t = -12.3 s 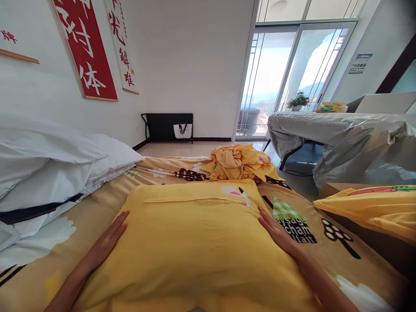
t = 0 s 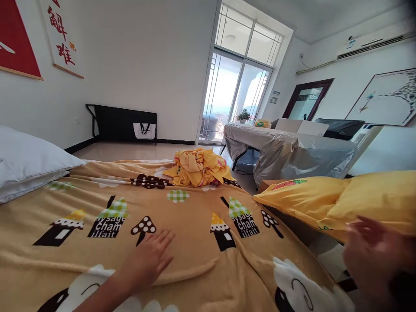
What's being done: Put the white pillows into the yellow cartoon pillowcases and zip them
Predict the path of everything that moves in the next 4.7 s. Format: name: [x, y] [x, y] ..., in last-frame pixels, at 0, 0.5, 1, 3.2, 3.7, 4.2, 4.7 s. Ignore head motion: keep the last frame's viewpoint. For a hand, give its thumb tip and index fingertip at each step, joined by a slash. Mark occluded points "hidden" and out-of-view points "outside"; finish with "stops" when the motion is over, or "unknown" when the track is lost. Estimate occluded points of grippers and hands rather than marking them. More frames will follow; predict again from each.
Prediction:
yellow rabbit-print pillowcase: [194, 163] [190, 163] [186, 153] outside [170, 294] [172, 299] [186, 303]
left hand: [171, 255]/[176, 235] [177, 259]/[186, 249] [179, 259]/[187, 248] [97, 266]/[110, 230] [136, 259]/[142, 245] [70, 191]/[72, 201] [94, 256]/[96, 248]

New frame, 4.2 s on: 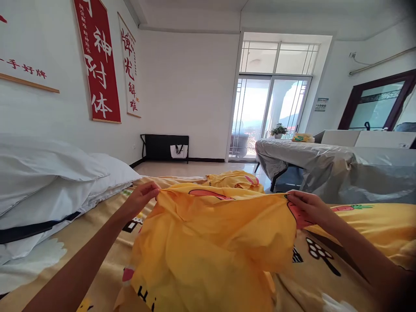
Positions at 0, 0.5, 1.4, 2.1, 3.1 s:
yellow rabbit-print pillowcase: [211, 247] [220, 261] [215, 230] hidden [200, 229]
left hand: [158, 189]/[157, 195] [161, 232]/[160, 230] [173, 141]/[157, 148] unknown
right hand: [286, 195]/[286, 200] [289, 190]/[289, 196] [272, 162]/[295, 170] unknown

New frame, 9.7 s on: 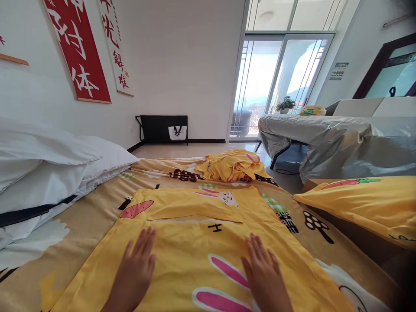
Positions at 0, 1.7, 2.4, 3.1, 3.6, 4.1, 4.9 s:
left hand: [165, 252]/[171, 229] [101, 290]/[115, 258] [147, 233]/[149, 220] [144, 199]/[143, 195] [172, 197]/[171, 191] [178, 206]/[182, 198] [193, 218]/[198, 208]

